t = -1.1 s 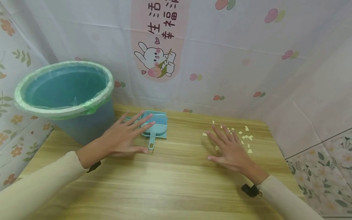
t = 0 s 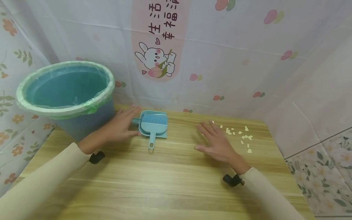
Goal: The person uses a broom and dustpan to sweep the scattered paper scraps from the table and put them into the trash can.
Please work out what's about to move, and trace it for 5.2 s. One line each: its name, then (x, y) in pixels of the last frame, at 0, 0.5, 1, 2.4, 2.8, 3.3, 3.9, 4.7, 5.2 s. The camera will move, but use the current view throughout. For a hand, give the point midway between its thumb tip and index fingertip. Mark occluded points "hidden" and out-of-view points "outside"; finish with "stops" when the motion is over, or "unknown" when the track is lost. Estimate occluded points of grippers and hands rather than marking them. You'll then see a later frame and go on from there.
small light blue dustpan: (153, 124) (153, 124) (153, 124) (152, 125) (152, 129) (154, 136) (154, 144) (158, 148) (157, 147)
small light blue hand brush: (153, 128) (153, 128) (153, 128) (153, 129) (153, 133) (156, 139) (170, 134) (190, 139) (190, 140)
left hand: (142, 120) (137, 119) (136, 119) (136, 126) (138, 132) (140, 138) (141, 142) (144, 147) (144, 149)
right hand: (198, 136) (172, 141) (159, 136) (155, 139) (156, 144) (158, 151) (173, 136) (194, 136) (194, 137)

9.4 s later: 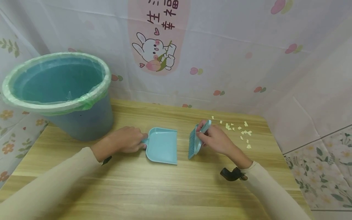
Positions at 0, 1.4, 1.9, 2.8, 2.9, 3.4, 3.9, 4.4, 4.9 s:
small light blue hand brush: (196, 140) (235, 135) (228, 131) (203, 129) (201, 133) (199, 141) (210, 135) (198, 138) (185, 138)
pale yellow paper scraps: hidden (220, 143) (220, 143) (205, 136) (204, 137) (197, 146) (199, 146) (194, 145) (184, 145)
right hand: (199, 133) (239, 126) (228, 125) (208, 134) (206, 138) (206, 146) (211, 136) (200, 139) (185, 136)

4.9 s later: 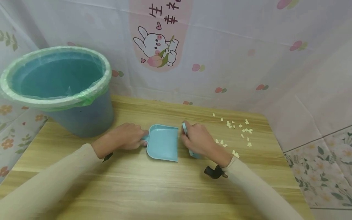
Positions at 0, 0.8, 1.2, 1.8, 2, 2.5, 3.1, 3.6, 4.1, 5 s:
small light blue hand brush: (186, 136) (177, 134) (173, 133) (190, 130) (199, 132) (234, 135) (247, 145) (230, 136) (209, 132) (215, 142)
pale yellow paper scraps: (185, 142) (170, 141) (155, 144) stops
right hand: (186, 134) (177, 129) (176, 126) (196, 125) (206, 127) (240, 128) (254, 139) (232, 130) (212, 133) (216, 137)

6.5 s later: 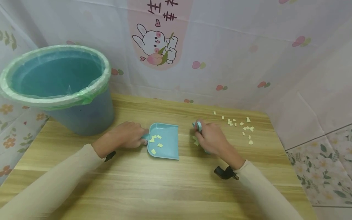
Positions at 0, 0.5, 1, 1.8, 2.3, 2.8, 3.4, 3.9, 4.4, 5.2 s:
small light blue dustpan: (162, 141) (162, 140) (162, 141) (162, 141) (162, 141) (162, 141) (162, 140) (163, 140) (165, 140) (171, 126)
small light blue hand brush: (198, 131) (190, 131) (181, 131) (171, 127) (189, 125) (209, 133) (210, 136) stops
pale yellow paper scraps: (156, 142) (156, 142) (155, 143) (158, 144) (157, 144) (157, 144) (157, 144) (157, 144) (159, 144) (164, 131)
left hand: (146, 141) (146, 141) (146, 141) (146, 141) (147, 140) (146, 141) (146, 141) (148, 140) (149, 140) (151, 127)
right hand: (198, 131) (189, 130) (180, 127) (177, 122) (194, 120) (213, 126) (215, 129) stops

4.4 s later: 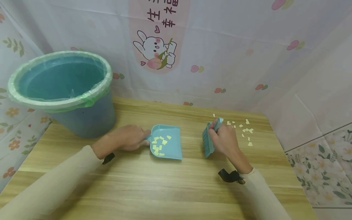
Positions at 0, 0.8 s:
small light blue dustpan: (165, 142) (170, 128)
pale yellow paper scraps: (159, 145) (163, 133)
left hand: (149, 142) (151, 129)

